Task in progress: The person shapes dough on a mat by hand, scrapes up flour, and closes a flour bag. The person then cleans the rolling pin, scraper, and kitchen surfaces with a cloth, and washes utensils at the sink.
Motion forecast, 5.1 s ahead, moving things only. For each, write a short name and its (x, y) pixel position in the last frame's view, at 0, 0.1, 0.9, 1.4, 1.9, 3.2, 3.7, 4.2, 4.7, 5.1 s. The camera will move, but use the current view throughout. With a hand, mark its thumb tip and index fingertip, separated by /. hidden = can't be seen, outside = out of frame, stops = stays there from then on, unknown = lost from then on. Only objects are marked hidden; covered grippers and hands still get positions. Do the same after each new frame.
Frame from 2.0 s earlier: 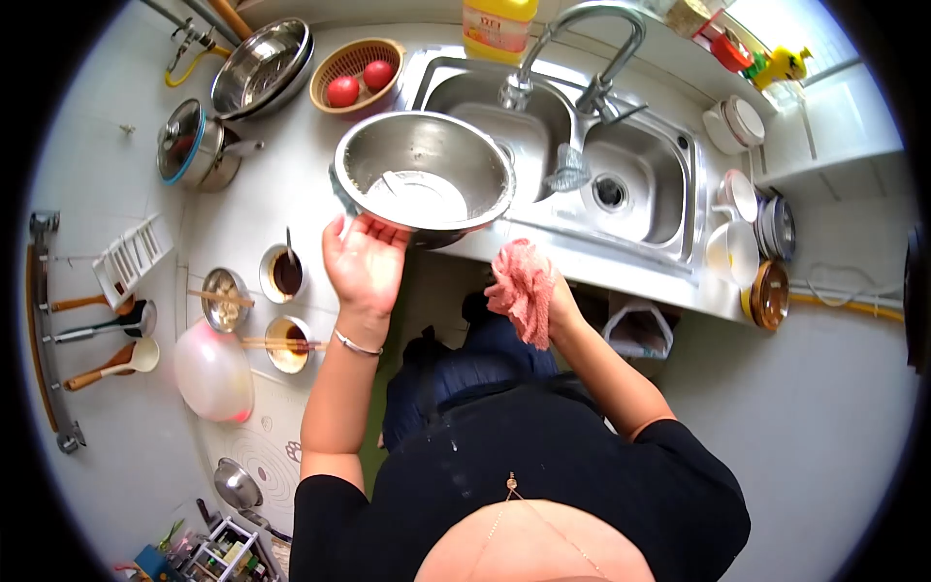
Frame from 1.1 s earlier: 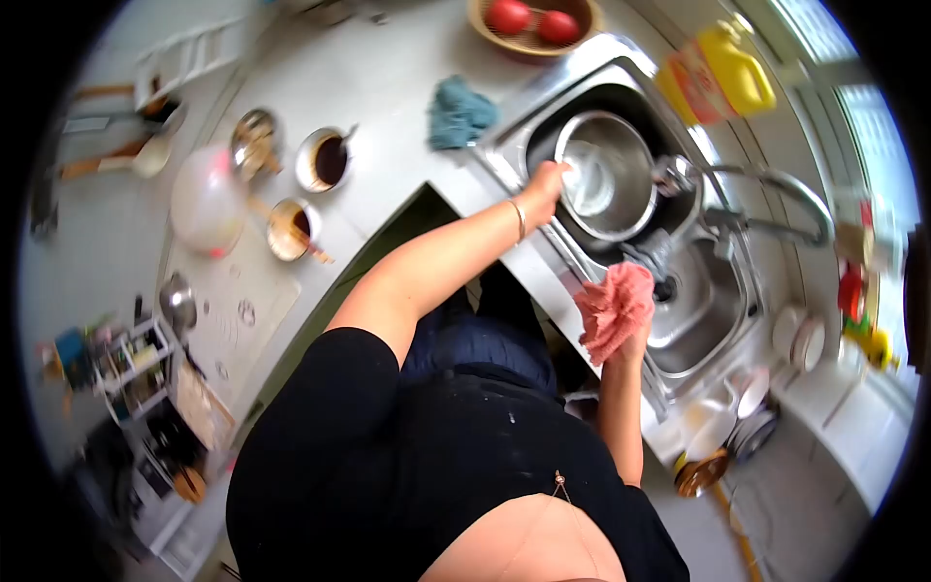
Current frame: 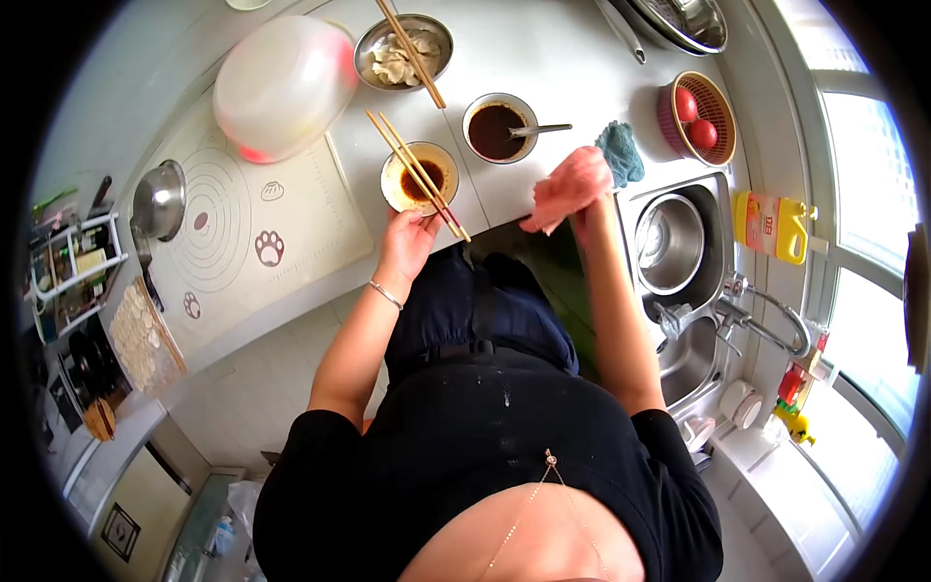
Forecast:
stainless steel basin: (669, 243) (669, 243) (669, 243) (669, 243) (676, 242) (726, 394) (712, 323) (685, 245) (689, 260) (677, 243)
pink cloth: (570, 186) (548, 172) stops
small white bowl with sauce residue: (419, 178) (418, 179) (633, 207) (666, 234) (663, 212) (678, 250) (683, 210) (683, 225) (679, 247) (657, 244)
pair of wooden chopsticks: (417, 175) (417, 175) (626, 197) (690, 280) (682, 291) (701, 460) (703, 382) (675, 294) (666, 289) (658, 283)
left hand: (416, 214)/(423, 193) (413, 213)/(419, 192) (618, 240)/(620, 204) (658, 252)/(656, 222) (659, 237)/(658, 205) (667, 248)/(685, 244) (681, 218)/(677, 204) (673, 232)/(662, 209) (676, 251)/(664, 228) (657, 250)/(647, 229)
right hand: (579, 176)/(571, 174) (568, 180)/(569, 167) (653, 242)/(671, 225) (679, 298)/(678, 297) (680, 284)/(673, 288) (702, 448)/(700, 447) (701, 372)/(697, 375) (678, 283)/(671, 284) (670, 297)/(670, 289) (678, 284)/(679, 280)

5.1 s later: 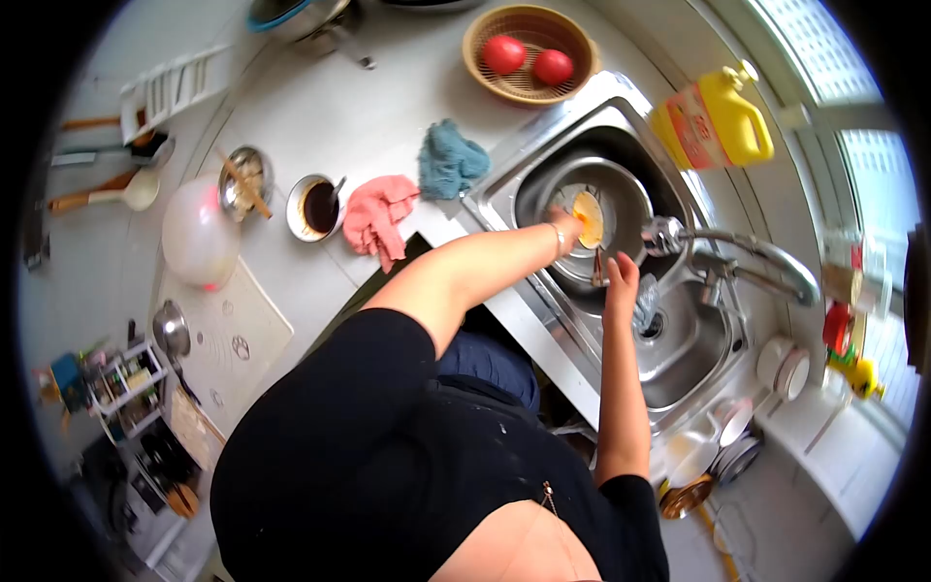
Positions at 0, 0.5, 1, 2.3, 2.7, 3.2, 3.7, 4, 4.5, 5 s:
pink cloth: (378, 214) (378, 214) (372, 224) (291, 310) (263, 365) (247, 473) (277, 522) (241, 515) (187, 479) (200, 473)
blue-grey cloth: (451, 159) (451, 159) (451, 159) (324, 306) (255, 333) (235, 455) (276, 520) (247, 520) (178, 478) (189, 465)
small white bowl with sauce residue: (580, 220) (558, 228) (558, 228) hidden hidden hidden hidden hidden hidden hidden
pair of wooden chopsticks: (598, 265) (596, 226) (596, 226) hidden hidden hidden hidden hidden hidden hidden
left hand: (581, 227)/(565, 208) (581, 238)/(566, 224) (342, 278)/(336, 272) (272, 326)/(255, 315) (235, 375)/(241, 363) (235, 488)/(232, 477) (275, 531)/(265, 524) (246, 532)/(240, 524) (255, 542)/(255, 534) (228, 528)/(228, 521)
right hand: (611, 260)/(619, 252) (599, 247)/(591, 244) (371, 221)/(355, 215) (267, 328)/(261, 318) (268, 389)/(237, 369) (252, 481)/(241, 481) (276, 536)/(268, 533) (240, 523)/(236, 524) (192, 485)/(181, 485) (197, 479)/(189, 475)

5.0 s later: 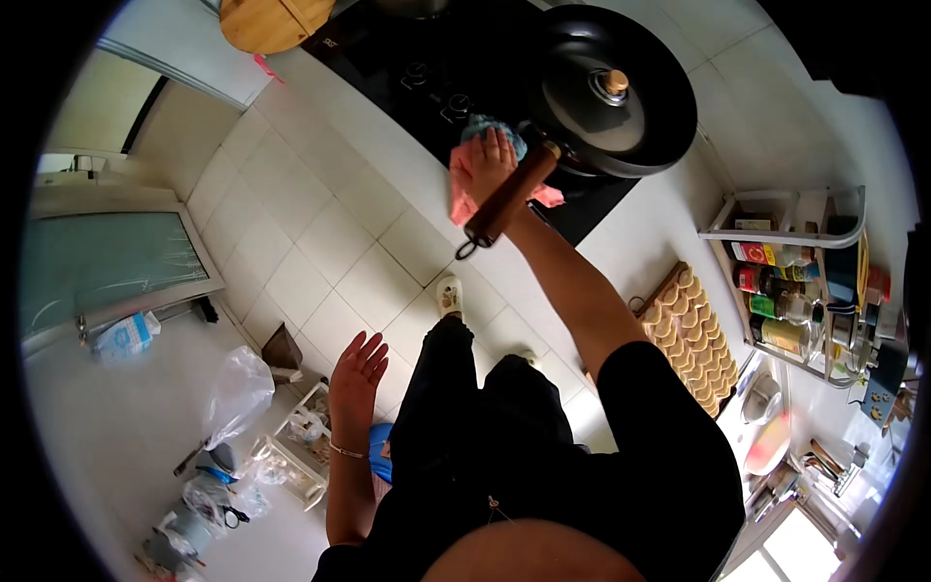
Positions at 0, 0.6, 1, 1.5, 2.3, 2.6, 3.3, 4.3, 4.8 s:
pink cloth: (477, 180) (595, 246) (667, 170) (606, 266) (520, 266) (553, 369) (569, 312) hidden hidden
blue-grey cloth: (493, 137) (598, 206) (694, 146) (642, 242) (483, 240) (569, 355) (621, 361) hidden hidden
left hand: (350, 356)/(364, 335) (367, 262)/(385, 252) (396, 291)/(407, 283) (422, 265)/(438, 262) (357, 280)/(376, 275) (476, 319)/(489, 313) (592, 298)/(582, 310) outside outside
right hand: (461, 170)/(476, 138) (590, 241)/(595, 214) (668, 163)/(677, 153) (614, 254)/(631, 243) (459, 274)/(461, 245) (546, 369)/(560, 356) (582, 453)/(614, 440) outside outside

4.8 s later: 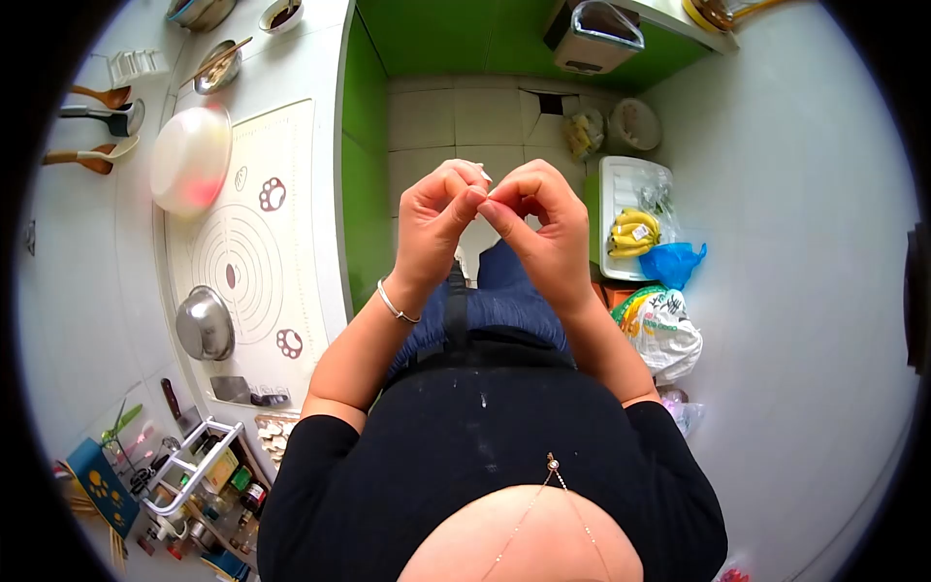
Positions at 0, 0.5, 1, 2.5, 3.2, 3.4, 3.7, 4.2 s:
left hand: (482, 193)/(469, 214) outside outside outside outside outside outside outside
right hand: (483, 205)/(499, 202) outside outside outside outside outside outside outside

